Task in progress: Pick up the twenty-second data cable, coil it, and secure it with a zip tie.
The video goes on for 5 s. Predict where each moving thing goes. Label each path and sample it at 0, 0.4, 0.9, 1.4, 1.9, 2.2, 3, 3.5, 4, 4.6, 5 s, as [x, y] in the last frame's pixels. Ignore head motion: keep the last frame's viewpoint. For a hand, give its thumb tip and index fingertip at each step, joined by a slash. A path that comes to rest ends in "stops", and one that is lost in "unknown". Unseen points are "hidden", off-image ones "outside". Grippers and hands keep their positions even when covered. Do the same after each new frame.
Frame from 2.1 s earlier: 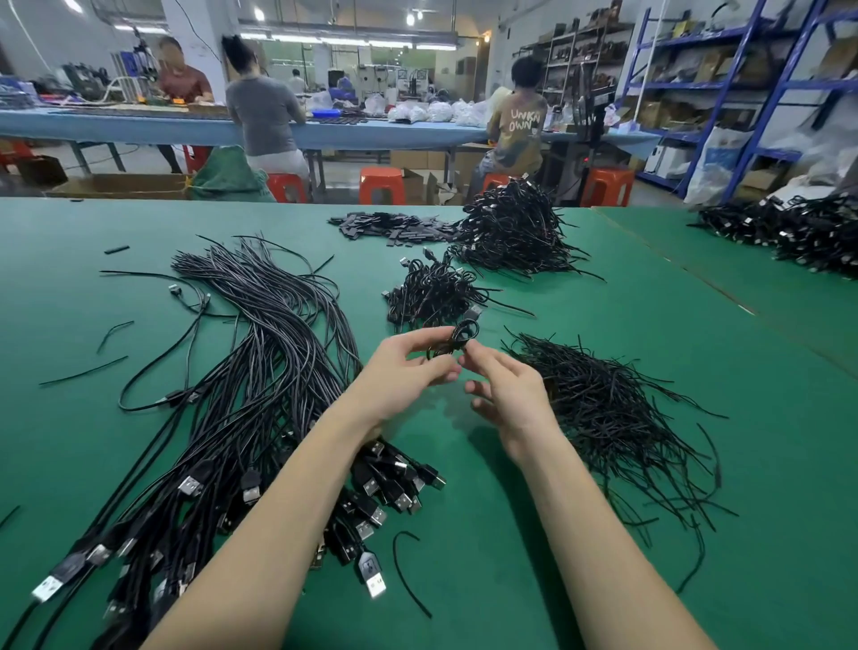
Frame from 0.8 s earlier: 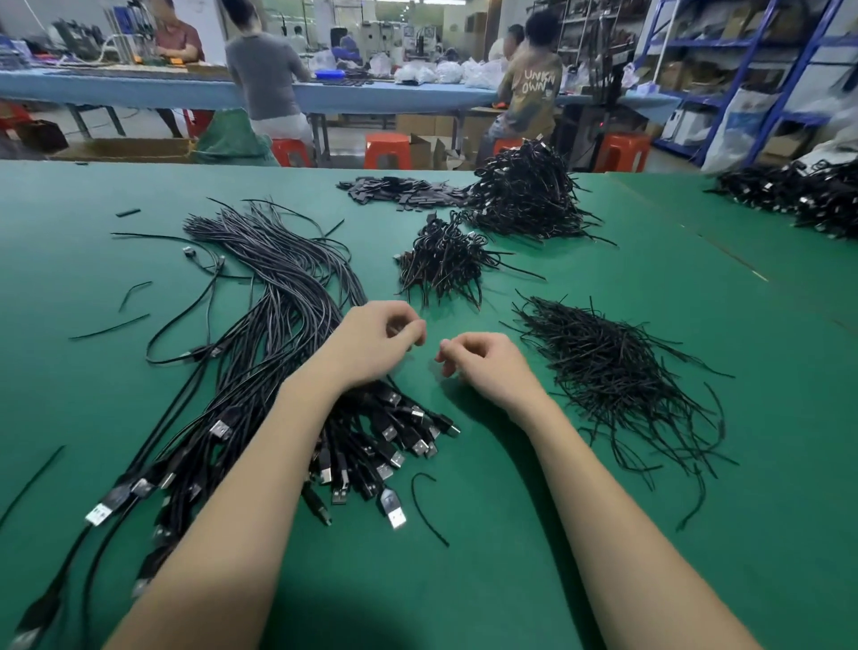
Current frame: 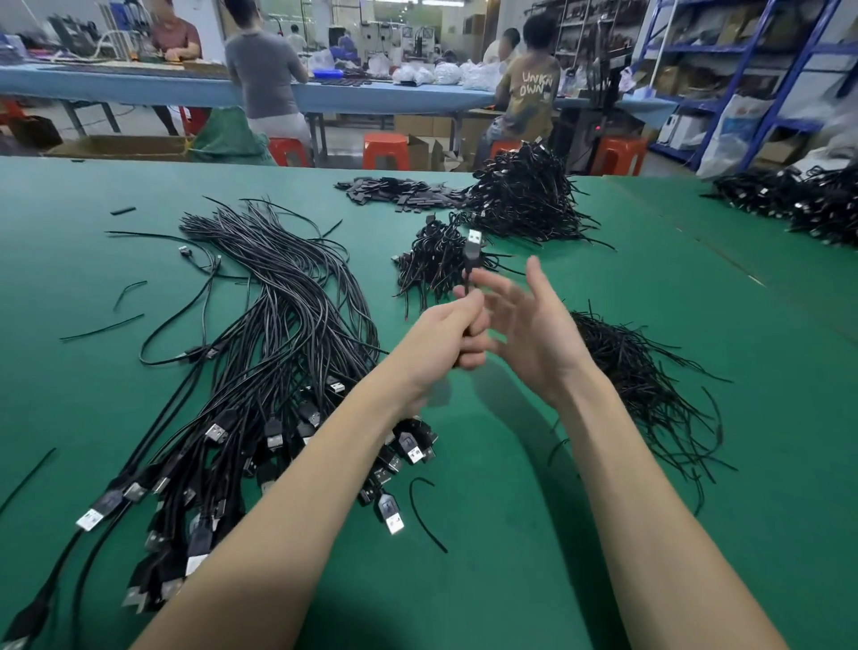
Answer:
black USB data cable: [468, 277] [453, 328] [446, 331] [433, 309] [455, 333] [456, 312] [448, 346] [429, 322] [459, 314] [467, 302] [481, 315]
left hand: [482, 292]/[470, 330] [407, 256]/[406, 273] [387, 246]/[374, 276] [413, 267]/[460, 268] [458, 298]/[488, 340] [452, 278]/[484, 311] [464, 316]/[487, 351] [415, 279]/[440, 290] [443, 273]/[448, 313] [467, 298]/[487, 304] [488, 313]/[493, 337]
right hand: [520, 259]/[459, 283] [493, 284]/[447, 353] [490, 334]/[487, 339] [452, 351]/[440, 338] [482, 295]/[484, 293] [458, 284]/[464, 275] [504, 299]/[501, 288] [456, 368]/[440, 367] [472, 299]/[474, 301] [476, 287]/[474, 282] [473, 286]/[480, 307]

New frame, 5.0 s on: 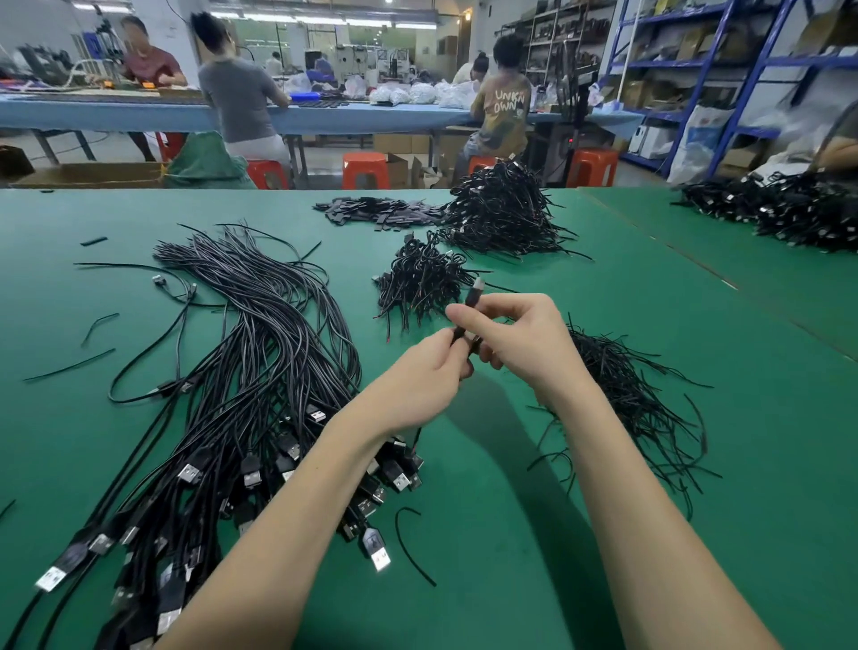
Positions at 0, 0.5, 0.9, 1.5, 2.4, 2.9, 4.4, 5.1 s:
black USB data cable: [463, 335] [449, 345] [448, 346] [440, 343] [442, 336] [510, 403] [429, 333] [426, 326]
thin black cable tie: hidden [529, 404] [512, 380] [444, 328] [458, 345] [503, 379] [440, 318] [436, 316]
left hand: [469, 333]/[475, 357] [440, 337]/[434, 348] [438, 340]/[432, 350] [437, 330]/[431, 342] [436, 315]/[429, 331] [503, 393]/[487, 403] [438, 318]/[430, 315] [437, 319]/[428, 310]
right hand: [452, 307]/[461, 327] [529, 408]/[527, 402] [512, 381]/[514, 386] [455, 326]/[454, 320] [463, 338]/[452, 343] [503, 391]/[501, 385] [444, 319]/[446, 323] [442, 320]/[444, 330]

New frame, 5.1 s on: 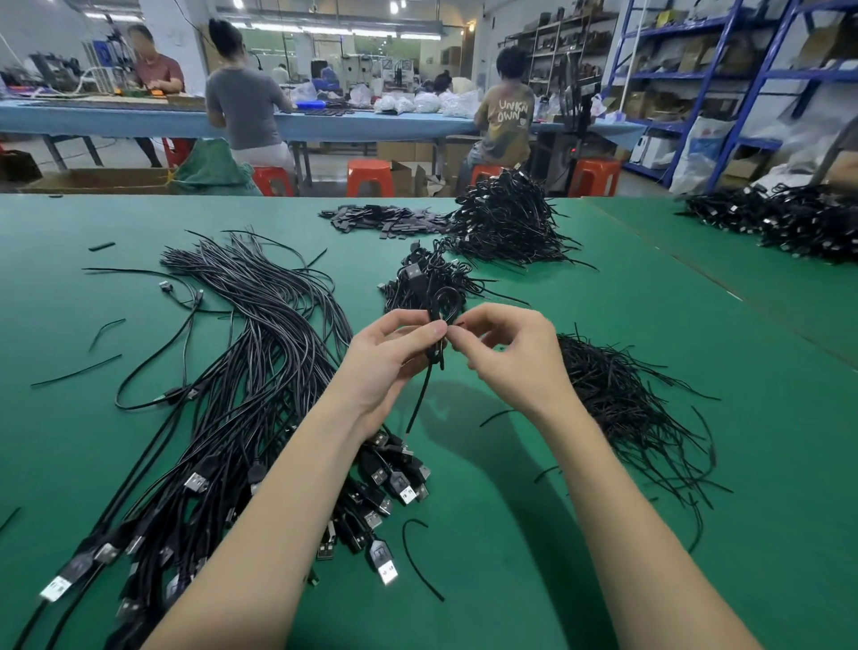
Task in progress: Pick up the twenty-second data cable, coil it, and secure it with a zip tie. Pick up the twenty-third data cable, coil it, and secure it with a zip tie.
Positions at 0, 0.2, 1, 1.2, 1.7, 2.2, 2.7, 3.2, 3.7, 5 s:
black USB data cable: [434, 335] [437, 341] [423, 344] [426, 345] [423, 344] [424, 339] [401, 311] [423, 265] hidden hidden
left hand: [446, 328]/[437, 320] [447, 333]/[439, 323] [434, 335]/[424, 328] [438, 338]/[428, 331] [432, 334]/[426, 329] [438, 335]/[426, 327] [408, 316]/[393, 309] [428, 270]/[425, 258] [419, 332]/[420, 341] [448, 339]/[442, 381]
right hand: [450, 330]/[452, 340] [446, 339]/[446, 345] [448, 345]/[448, 336] [450, 343]/[450, 351] [449, 349]/[450, 337] [440, 351]/[444, 359] [425, 370]/[426, 401] [435, 372]/[430, 398] [434, 373]/[429, 399] [472, 301]/[433, 316]

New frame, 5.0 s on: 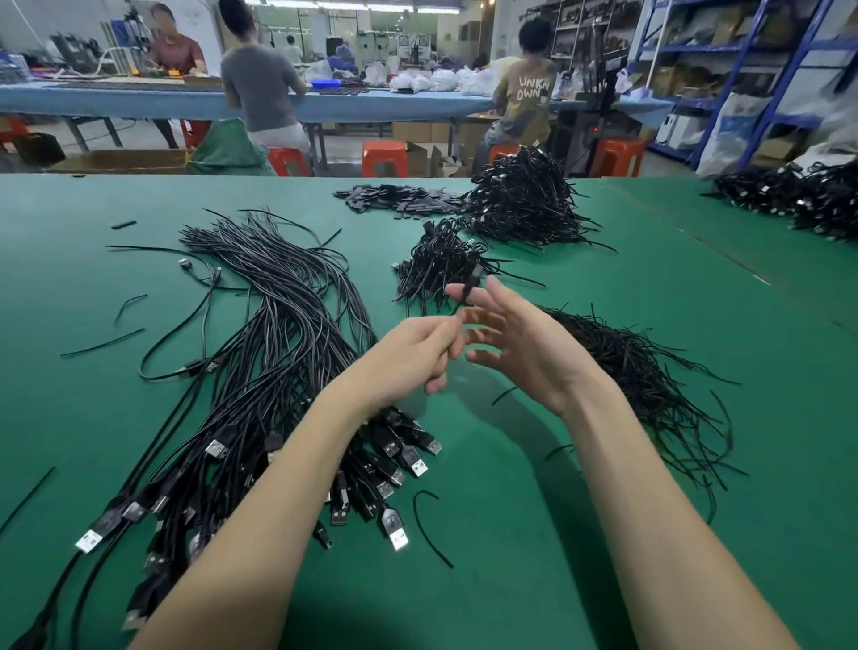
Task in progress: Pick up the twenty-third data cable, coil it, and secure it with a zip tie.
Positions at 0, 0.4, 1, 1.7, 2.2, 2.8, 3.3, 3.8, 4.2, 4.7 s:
black USB data cable: [463, 300] [432, 321] [430, 341] [412, 332] [441, 327] [416, 340] [421, 322] [399, 327] [406, 323] [437, 324]
left hand: [460, 316]/[453, 358] [419, 264]/[465, 257] [439, 284]/[484, 323] [417, 264]/[468, 285] [433, 282]/[459, 326] [433, 279]/[487, 307] [408, 289]/[443, 318] [369, 293]/[374, 305] [384, 279]/[394, 294] [419, 285]/[427, 313]
right hand: [484, 278]/[445, 293] [483, 284]/[412, 334] [497, 309]/[484, 310] [457, 372]/[448, 369] [447, 306]/[443, 299] [476, 369]/[467, 355] [436, 342]/[430, 325] [431, 350]/[422, 344] [433, 343]/[444, 330] [446, 315]/[449, 309]

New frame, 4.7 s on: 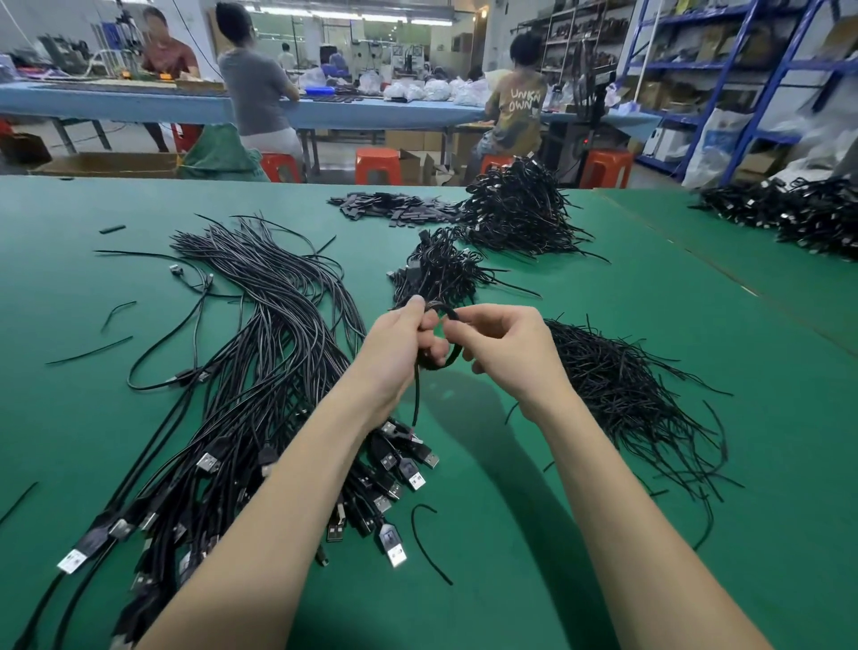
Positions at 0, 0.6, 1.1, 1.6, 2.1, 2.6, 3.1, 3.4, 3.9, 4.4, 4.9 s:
black USB data cable: [436, 335] [449, 326] [472, 336] [432, 329] [424, 328] [434, 329] [443, 330] [434, 331] [489, 390] [436, 346] [439, 329]
thin black cable tie: hidden hidden [517, 405] [508, 404] [497, 383] [453, 315] [444, 331] [453, 336] [487, 367] [461, 331] [446, 322]
left hand: [417, 295]/[426, 324] [449, 328]/[457, 347] [456, 320]/[461, 332] [424, 327]/[426, 331] [417, 327]/[419, 329] [422, 325]/[421, 331] [437, 318]/[432, 334] [429, 316]/[426, 327] [487, 376]/[471, 387] [457, 337]/[453, 336] [451, 330]/[449, 323]
right hand: [445, 325]/[448, 321] [459, 309]/[456, 300] [468, 304]/[478, 337] [519, 393]/[519, 394] [501, 390]/[511, 380] [461, 320]/[459, 321] [450, 336]/[444, 338] [458, 352]/[459, 340] [490, 368]/[510, 343] [468, 342]/[477, 335] [453, 319]/[458, 325]

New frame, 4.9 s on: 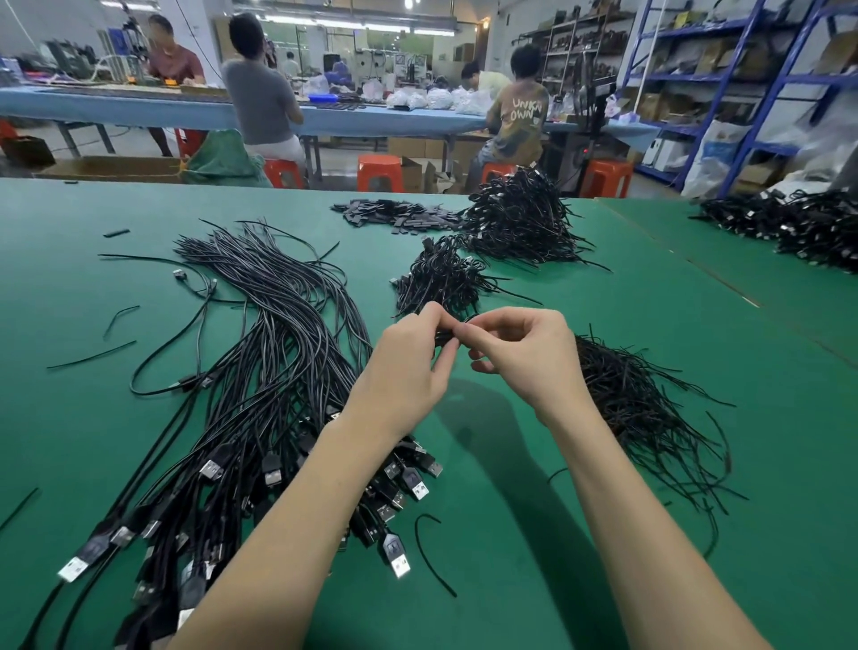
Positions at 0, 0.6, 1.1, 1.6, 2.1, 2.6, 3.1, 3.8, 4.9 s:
black USB data cable: [444, 336] [440, 328] [435, 323] [445, 327] [441, 327] [432, 326] [425, 328] [415, 335] [421, 290]
thin black cable tie: [452, 330] [458, 317] [453, 312] [462, 319] [460, 319] [452, 319] [445, 325] hidden hidden
left hand: [456, 338]/[454, 331] [455, 313]/[439, 311] [444, 310]/[434, 302] [456, 316]/[446, 304] [452, 315]/[445, 305] [443, 315]/[434, 306] [434, 316]/[428, 308] [418, 325]/[409, 317] [441, 290]/[405, 283]
right hand: [458, 327]/[463, 333] [457, 322]/[459, 328] [460, 326]/[460, 300] [460, 325]/[459, 330] [458, 333]/[459, 338] [455, 333]/[457, 341] [452, 339]/[459, 330] [461, 343]/[450, 367] [442, 358]/[436, 389]

